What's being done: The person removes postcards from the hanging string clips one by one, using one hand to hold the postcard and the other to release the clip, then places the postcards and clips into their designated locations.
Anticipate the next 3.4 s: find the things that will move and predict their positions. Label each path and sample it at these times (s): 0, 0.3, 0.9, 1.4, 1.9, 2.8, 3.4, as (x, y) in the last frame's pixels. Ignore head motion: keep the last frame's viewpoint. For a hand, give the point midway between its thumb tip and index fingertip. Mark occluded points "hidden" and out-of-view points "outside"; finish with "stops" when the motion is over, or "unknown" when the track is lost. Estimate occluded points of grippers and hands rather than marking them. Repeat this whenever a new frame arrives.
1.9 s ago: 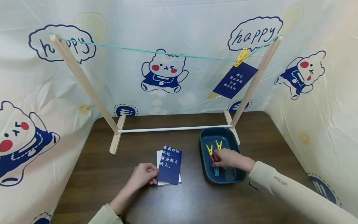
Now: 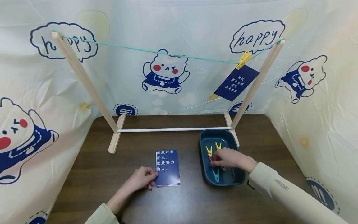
left hand: (151, 179) (150, 176) (160, 156) (181, 127) (200, 106) (213, 89) (218, 92)
right hand: (208, 165) (208, 162) (211, 149) (222, 126) (240, 92) (240, 52) (240, 53)

